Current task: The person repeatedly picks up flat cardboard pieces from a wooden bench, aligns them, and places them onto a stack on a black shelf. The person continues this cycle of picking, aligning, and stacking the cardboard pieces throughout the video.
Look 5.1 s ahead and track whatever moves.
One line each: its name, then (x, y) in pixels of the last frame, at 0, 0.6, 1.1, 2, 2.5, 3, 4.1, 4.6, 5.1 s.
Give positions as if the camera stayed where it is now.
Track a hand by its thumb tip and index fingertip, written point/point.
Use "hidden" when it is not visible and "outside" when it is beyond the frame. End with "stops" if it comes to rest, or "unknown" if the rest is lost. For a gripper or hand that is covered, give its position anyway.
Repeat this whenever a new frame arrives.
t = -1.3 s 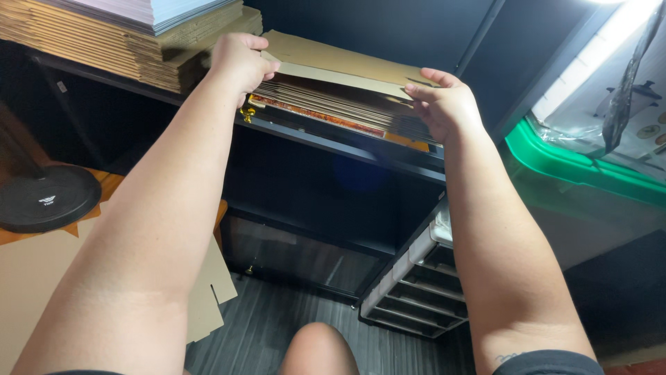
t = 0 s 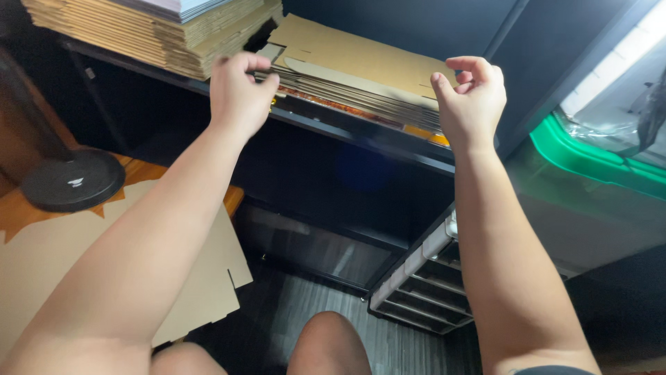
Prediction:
flat brown cardboard box blank: (73, 250) (73, 250) (73, 250) (74, 283) (61, 290) (50, 294) (86, 289) (82, 291) (90, 289)
left hand: (276, 78)/(269, 67) (126, 316)/(123, 306) outside (3, 371)/outside outside outside (5, 363)/outside (9, 361)/outside (3, 363)/outside
right hand: (436, 78)/(444, 69) (280, 248)/(278, 241) (250, 278)/(256, 269) (245, 273)/(253, 266) (244, 273)/(248, 272) (244, 273)/(249, 270) (253, 276)/(262, 264) (243, 285)/(252, 277) (241, 295)/(252, 285)

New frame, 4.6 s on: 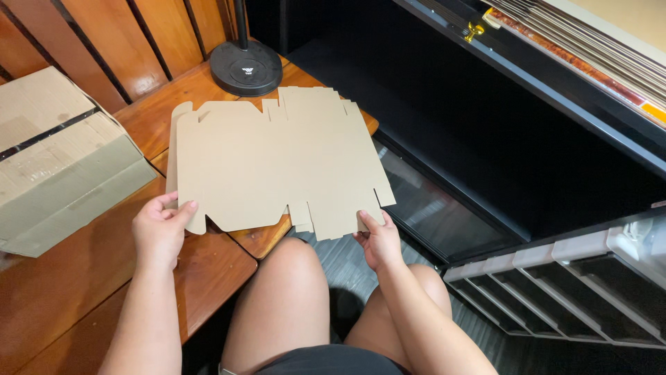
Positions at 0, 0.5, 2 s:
flat brown cardboard box blank: (281, 169) (281, 168) (337, 146)
left hand: (193, 203)/(175, 194) (189, 202)/(176, 194) (325, 165)/(329, 159)

